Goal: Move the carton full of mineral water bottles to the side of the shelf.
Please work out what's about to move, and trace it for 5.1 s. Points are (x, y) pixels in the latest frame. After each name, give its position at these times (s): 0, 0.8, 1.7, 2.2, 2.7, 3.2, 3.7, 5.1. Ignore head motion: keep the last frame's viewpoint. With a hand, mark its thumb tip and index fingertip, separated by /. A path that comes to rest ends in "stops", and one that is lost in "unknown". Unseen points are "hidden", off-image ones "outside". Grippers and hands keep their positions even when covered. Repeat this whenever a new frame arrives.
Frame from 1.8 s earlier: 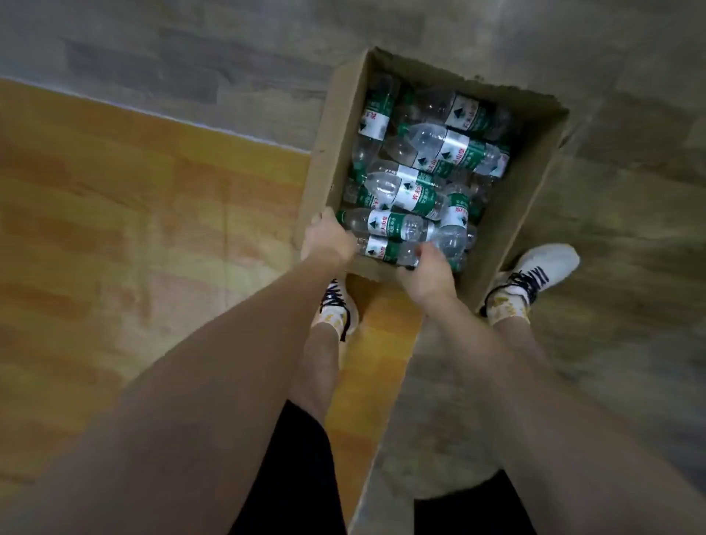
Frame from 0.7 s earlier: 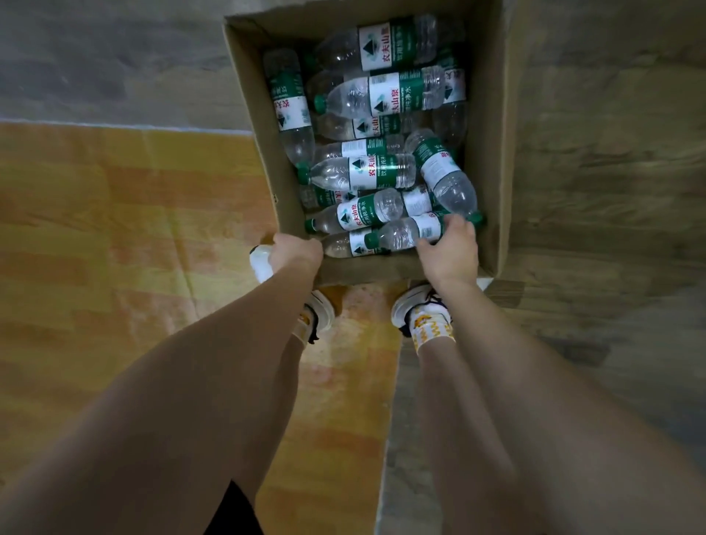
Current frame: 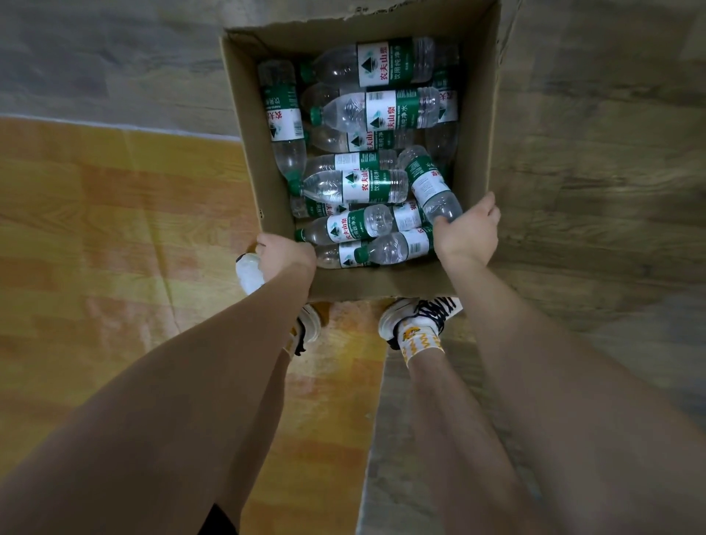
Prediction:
open cardboard carton: (366, 157) (366, 160) (347, 186) (279, 253) outside hidden hidden hidden
left hand: (293, 250)/(266, 244) (254, 185)/(249, 187) (255, 207)/(244, 229) (167, 283)/(154, 303) outside unknown
right hand: (442, 215)/(497, 193) (463, 144)/(485, 153) (452, 172)/(471, 180) (414, 222)/(434, 226) (297, 486)/(387, 391) unknown

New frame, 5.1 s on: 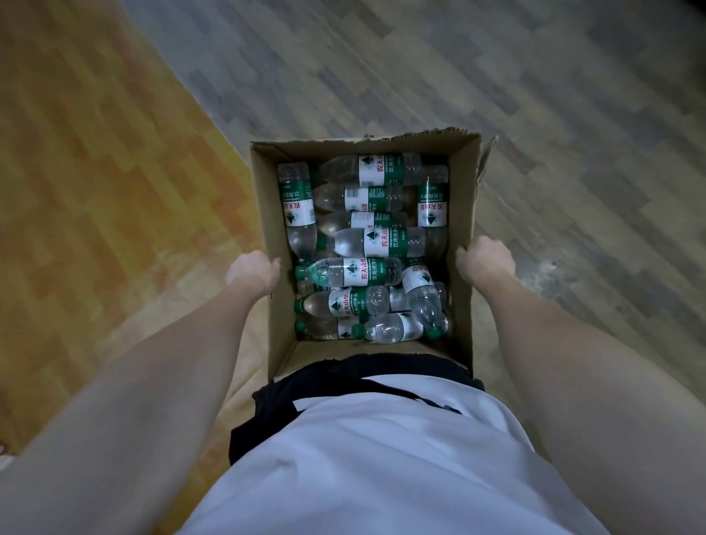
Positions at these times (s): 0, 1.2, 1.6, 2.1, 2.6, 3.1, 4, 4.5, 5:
open cardboard carton: (368, 248) (336, 82) outside outside outside outside outside outside outside
left hand: (276, 257)/(259, 278) (264, 114)/(253, 135) (278, 22)/(269, 44) outside outside outside outside outside outside
right hand: (465, 248)/(473, 255) (422, 50)/(438, 58) outside outside outside outside outside outside outside

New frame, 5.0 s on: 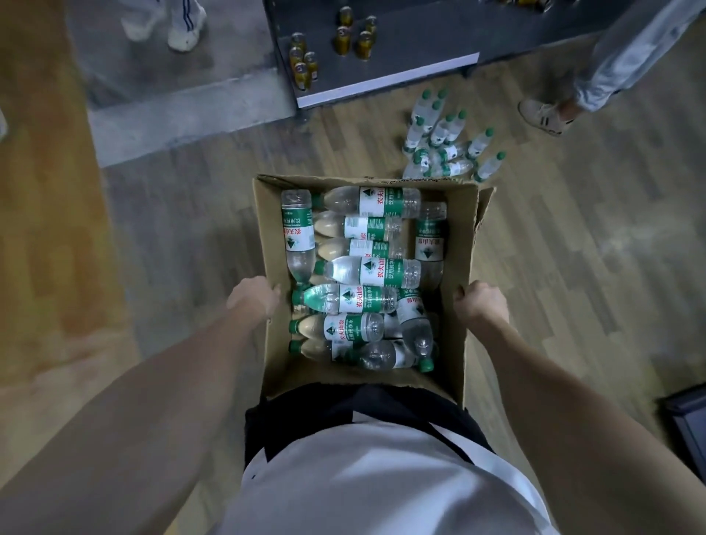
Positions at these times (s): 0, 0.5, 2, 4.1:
open cardboard carton: (364, 281) (401, 194) (350, 140) (342, 134)
left hand: (277, 282)/(263, 298) (320, 185)/(302, 201) (301, 142)/(293, 152) (314, 147)/(311, 150)
right hand: (458, 286)/(471, 296) (494, 189)/(501, 202) (404, 115)/(410, 120) (376, 128)/(379, 136)

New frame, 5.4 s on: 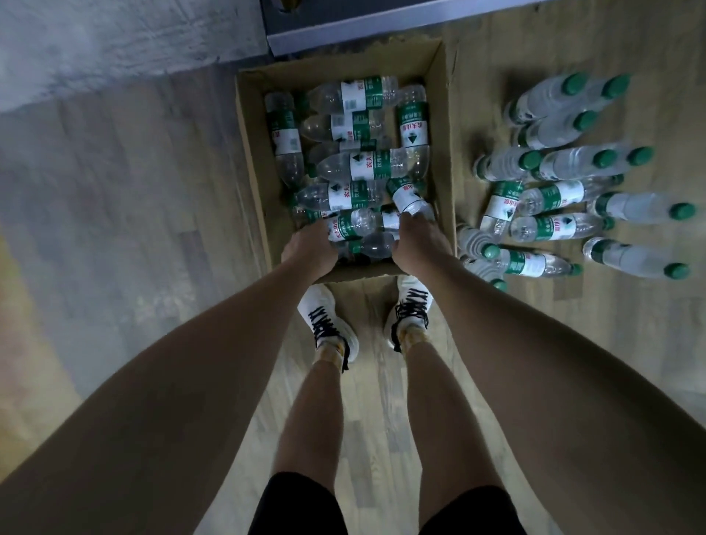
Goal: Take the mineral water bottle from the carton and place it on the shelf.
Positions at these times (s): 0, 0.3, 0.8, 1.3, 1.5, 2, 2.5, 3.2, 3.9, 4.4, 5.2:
green-capped water bottle: (383, 245) (383, 245) (383, 245) (383, 245) (390, 237) (387, 241) (365, 218) hidden hidden hidden hidden
left hand: (330, 240)/(330, 231) (332, 233)/(332, 220) (329, 234)/(329, 230) (314, 245)/(315, 243) (318, 242)/(316, 240) (342, 241)/(341, 241) (328, 230)/(328, 229) unknown
right hand: (399, 236)/(406, 217) (381, 234)/(383, 218) (347, 248)/(354, 230) (363, 260)/(362, 242) (377, 250)/(361, 233) (384, 249)/(371, 235) (350, 233)/(357, 198) unknown

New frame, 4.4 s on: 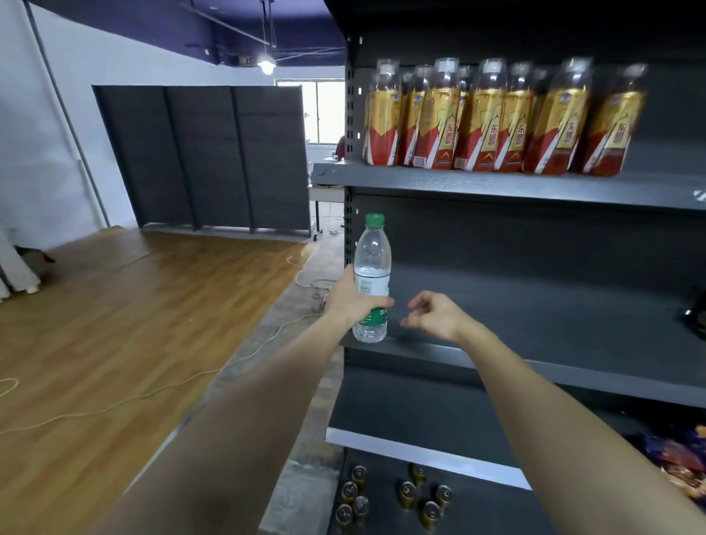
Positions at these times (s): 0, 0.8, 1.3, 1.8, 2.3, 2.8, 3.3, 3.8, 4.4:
green-capped water bottle: (372, 279) (359, 263) (360, 260) (358, 252) stops
left hand: (399, 302)/(371, 277) (368, 283)/(360, 264) (371, 263)/(361, 251) (367, 251)/(355, 244) (371, 249)/(354, 241) (359, 261)/(353, 255) (372, 320)/(365, 327) (361, 500)/(349, 499) outside
right hand: (400, 323)/(408, 311) (375, 302)/(380, 297) (361, 290)/(367, 290) (361, 277)/(366, 278) (362, 274)/(365, 277) (369, 280)/(370, 285) (392, 335)/(398, 342) (382, 508)/(386, 515) outside

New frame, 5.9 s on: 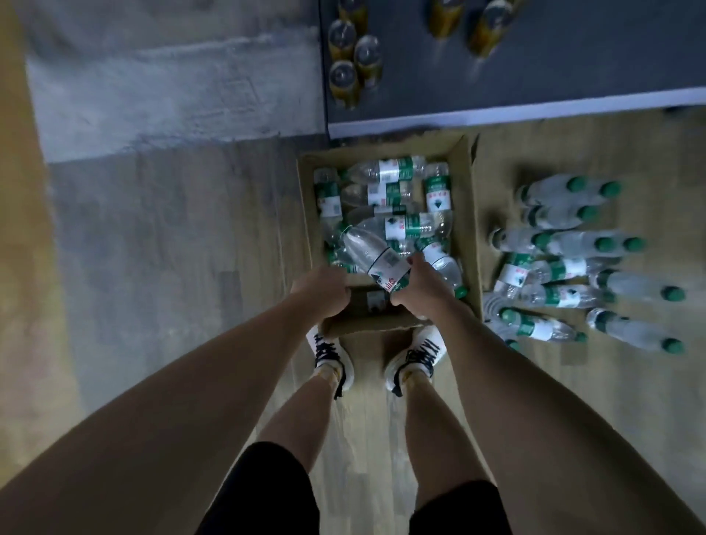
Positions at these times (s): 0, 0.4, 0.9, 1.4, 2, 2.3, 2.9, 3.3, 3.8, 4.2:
left hand: (340, 285)/(340, 290) outside unknown
right hand: (389, 301)/(408, 265) (588, 147)/outside unknown

